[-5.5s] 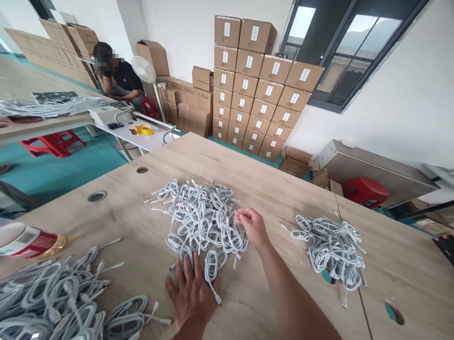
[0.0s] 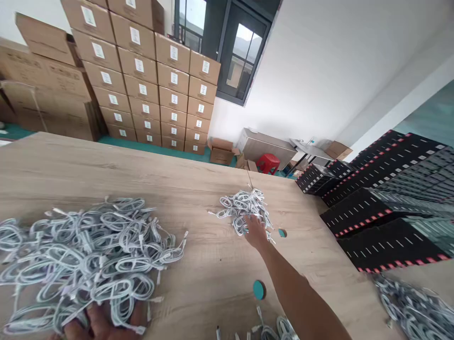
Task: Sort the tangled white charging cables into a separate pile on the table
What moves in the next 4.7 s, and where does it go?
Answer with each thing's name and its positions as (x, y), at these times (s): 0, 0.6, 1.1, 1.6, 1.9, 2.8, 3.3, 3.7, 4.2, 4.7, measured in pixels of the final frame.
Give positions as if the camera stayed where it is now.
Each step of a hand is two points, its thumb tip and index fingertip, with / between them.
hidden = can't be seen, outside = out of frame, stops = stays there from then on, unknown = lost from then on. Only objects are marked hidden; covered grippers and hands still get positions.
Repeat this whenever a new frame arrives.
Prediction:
coiled white charging cable: (242, 227) (237, 228) (239, 227) (244, 227) (252, 225) (154, 243) hidden hidden hidden hidden
coiled white charging cable: (224, 213) (224, 213) (224, 213) (224, 213) (224, 213) (224, 213) (224, 216) (225, 226) hidden hidden
coiled white charging cable: hidden hidden hidden hidden hidden hidden hidden hidden (234, 209) (146, 230)
right hand: (250, 231)/(245, 214) (244, 212)/(244, 212) (234, 225)/(245, 208) (245, 234)/(243, 223) (250, 228)/(249, 222) (199, 235)/(199, 213) (229, 217)/(225, 213) (229, 222)/(224, 220) (227, 209)/(228, 206) (180, 219)/(181, 209)

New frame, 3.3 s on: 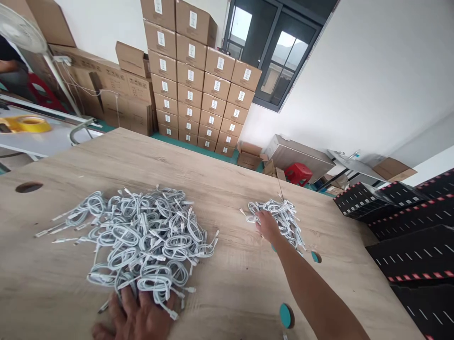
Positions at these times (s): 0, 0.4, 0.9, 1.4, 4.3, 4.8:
coiled white charging cable: (253, 219) (253, 230) hidden hidden hidden hidden
coiled white charging cable: hidden hidden (266, 214) (191, 218) hidden hidden
right hand: (258, 222)/(254, 217) (258, 226)/(252, 224) (259, 214)/(260, 211) (220, 215)/(219, 204) (280, 233)/(278, 235) (285, 237)/(285, 238)

